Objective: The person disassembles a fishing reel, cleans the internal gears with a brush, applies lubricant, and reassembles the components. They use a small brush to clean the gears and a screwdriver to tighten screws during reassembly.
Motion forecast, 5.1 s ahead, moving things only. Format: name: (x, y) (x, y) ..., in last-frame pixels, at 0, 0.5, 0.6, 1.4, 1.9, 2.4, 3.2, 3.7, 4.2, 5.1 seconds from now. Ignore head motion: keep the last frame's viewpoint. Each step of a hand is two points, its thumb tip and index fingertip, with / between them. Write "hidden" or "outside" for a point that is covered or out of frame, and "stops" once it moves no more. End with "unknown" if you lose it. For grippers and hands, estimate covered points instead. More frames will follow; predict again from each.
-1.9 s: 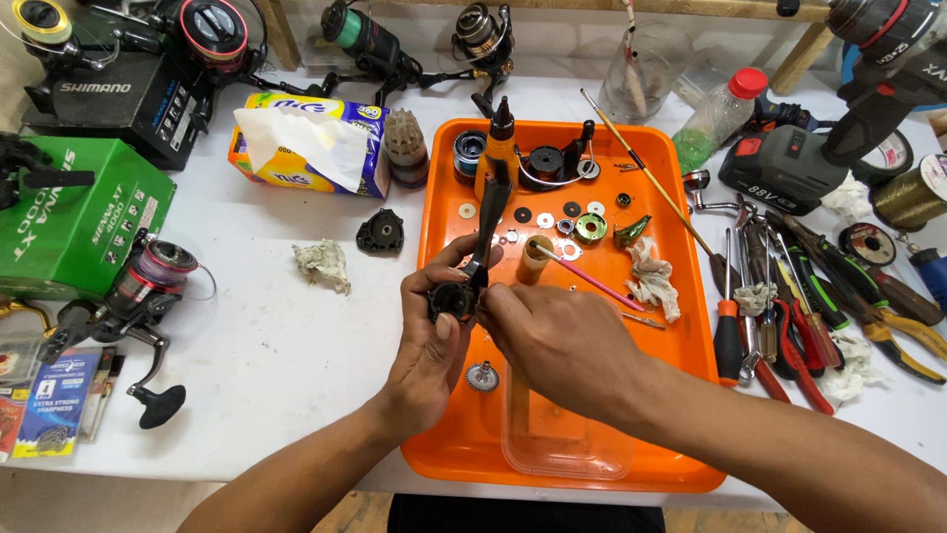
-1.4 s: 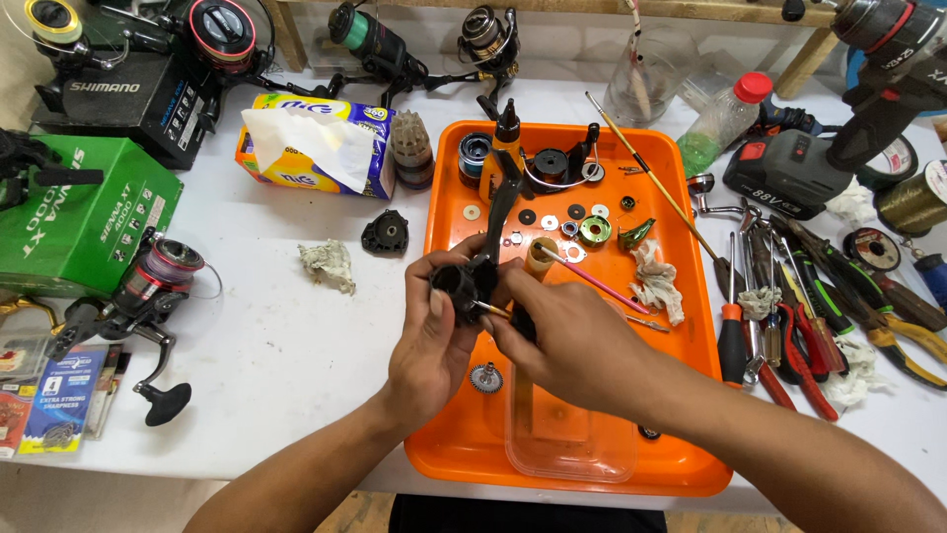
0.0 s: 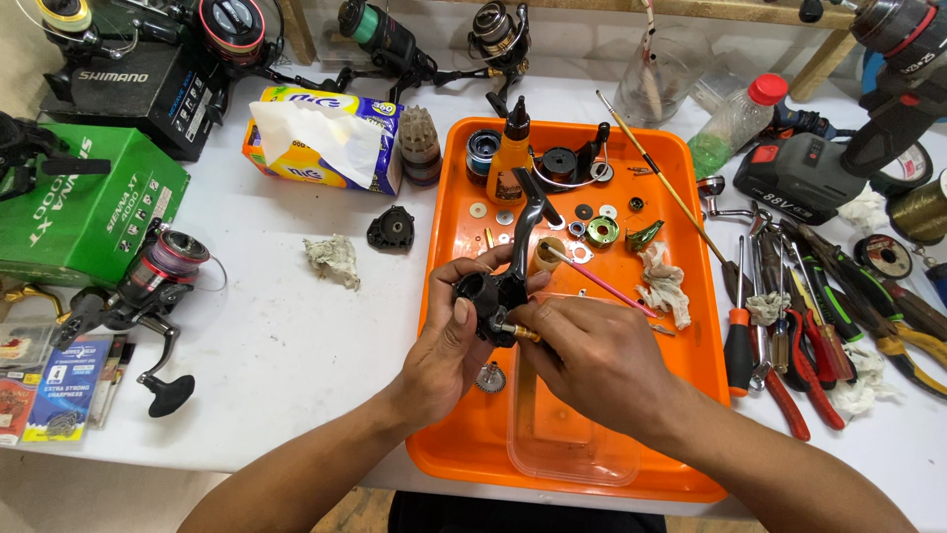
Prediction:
black fishing reel body: (494, 299) (496, 303) (495, 306) (497, 313) (497, 309) (473, 293) (464, 301) (460, 298) (437, 284) (454, 285)
small black and orange screwdriver: (533, 338) (512, 352) (515, 352) (532, 341) (524, 352) (805, 248) (665, 286) (741, 270) (691, 315) (668, 384)
left hand: (463, 301)/(486, 272) (463, 307)/(490, 276) (460, 306)/(490, 278) (458, 295)/(493, 274) (457, 294)/(492, 272) (421, 268)/(459, 253) (419, 260)/(463, 257) (417, 260)/(454, 254) (390, 237)/(437, 234) (414, 238)/(462, 239)
right hand: (525, 328)/(516, 315) (512, 338)/(499, 329) (512, 340)/(499, 328) (528, 338)/(512, 321) (532, 335)/(509, 331) (776, 245)/(752, 251) (675, 298)/(694, 303) (727, 274)/(731, 261) (668, 323)/(674, 295) (643, 355)/(661, 355)

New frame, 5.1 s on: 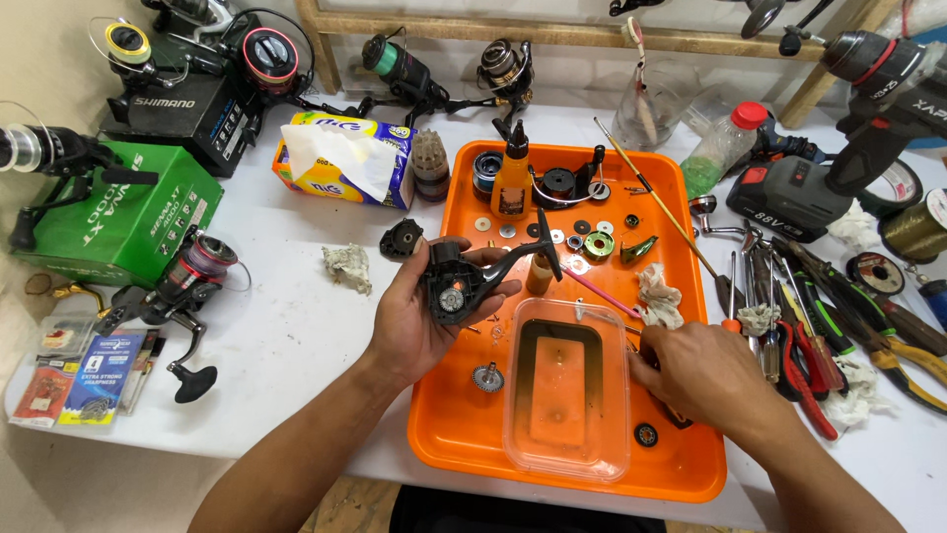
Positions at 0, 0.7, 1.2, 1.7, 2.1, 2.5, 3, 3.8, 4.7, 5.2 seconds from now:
black fishing reel body: (456, 287) (454, 295) (452, 297) (461, 297) (469, 302) (469, 306) (481, 311) (502, 321) (478, 309) (492, 325)
metal reel shaft with slider block: (633, 332) (633, 332) (645, 311) (657, 288) (689, 283) (718, 301) (693, 341) (608, 336) (691, 298) (553, 349)
left hand: (421, 244)/(464, 246) (419, 250)/(462, 249) (417, 249)/(469, 251) (429, 254)/(475, 257) (441, 270)/(480, 269) (439, 275)/(479, 273) (454, 289)/(489, 279) (495, 349)/(514, 284) (451, 265)/(494, 269) (473, 288)/(505, 283)
right hand: (636, 361)/(654, 362) (648, 340)/(650, 326) (650, 342)/(661, 332) (696, 287)/(693, 287) (752, 267)/(740, 268) (795, 268)/(767, 275) (775, 327)/(761, 313) (670, 306)/(653, 306) (724, 232)/(706, 255) (553, 285)/(554, 315)

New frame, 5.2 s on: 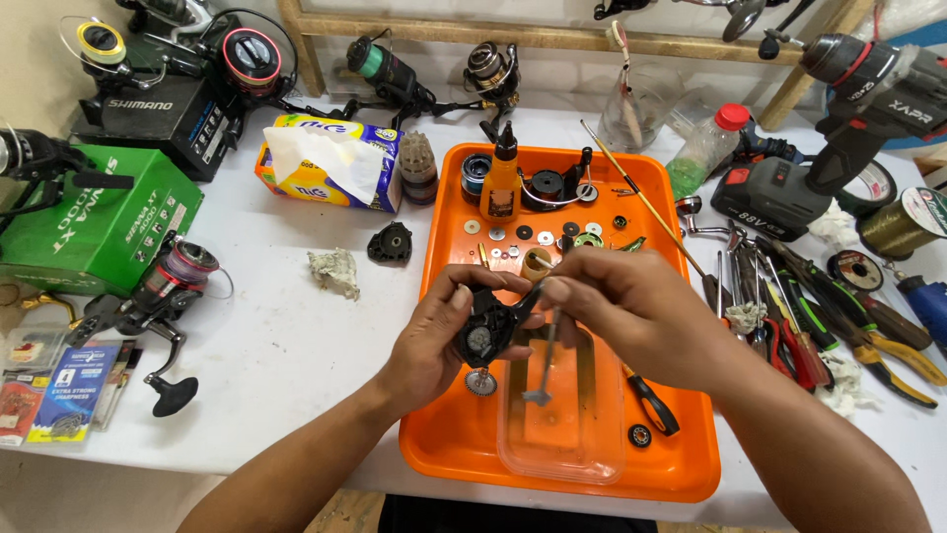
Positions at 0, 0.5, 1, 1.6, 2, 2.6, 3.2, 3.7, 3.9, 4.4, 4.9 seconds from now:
black fishing reel body: (485, 329) (486, 336) (465, 315) (442, 290) (441, 290) (440, 286) (450, 295) (445, 297) (452, 301) (454, 302) (460, 310)
metal reel shaft with slider block: (549, 351) (490, 319) (442, 273) (479, 312) (478, 319) (473, 317) (446, 294) (466, 317) (455, 309) stops
left hand: (465, 291)/(497, 286) (487, 305)/(500, 300) (445, 278)/(463, 282) (393, 252)/(438, 240) (392, 253)/(442, 245) (387, 253)/(434, 243) (398, 260)/(456, 250) (401, 258)/(449, 251) (406, 259)/(459, 245) (412, 262)/(464, 244) (422, 264)/(466, 241)
right hand: (547, 286)/(548, 317) (461, 257)/(454, 274) (472, 318)/(497, 310) (520, 356)/(542, 359) (516, 358)/(538, 361) (507, 354)/(536, 362) (486, 331)/(508, 335) (505, 350)/(506, 322) (494, 345)/(498, 329) (488, 340)/(509, 319) (493, 350)/(501, 322)

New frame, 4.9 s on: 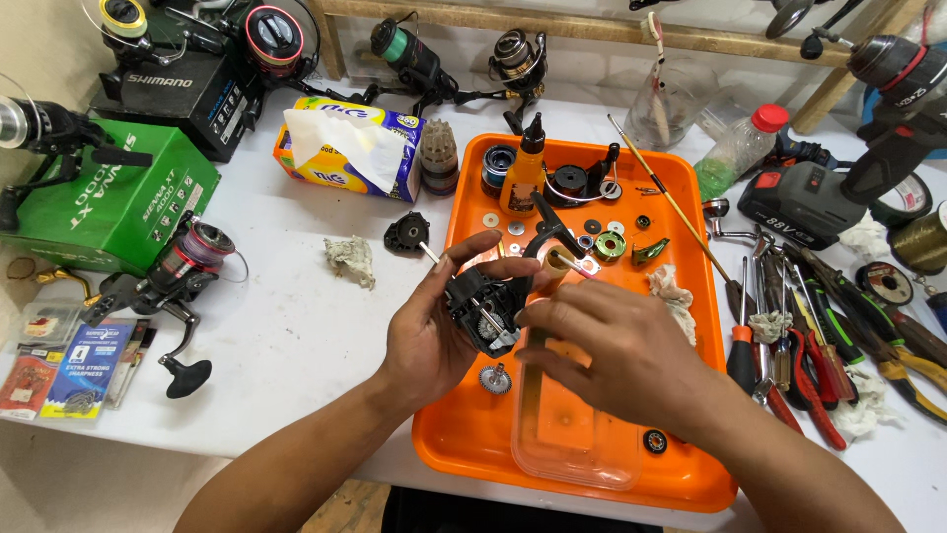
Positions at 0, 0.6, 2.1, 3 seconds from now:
metal reel shaft with slider block: (475, 305) (478, 312) (470, 311) (492, 326)
left hand: (447, 259)/(494, 238) (454, 264)/(504, 238) (470, 299)/(456, 230) (432, 258)/(481, 256)
right hand: (517, 351)/(527, 323) (516, 360)/(518, 347) (501, 352)/(515, 330) (535, 335)/(517, 327)

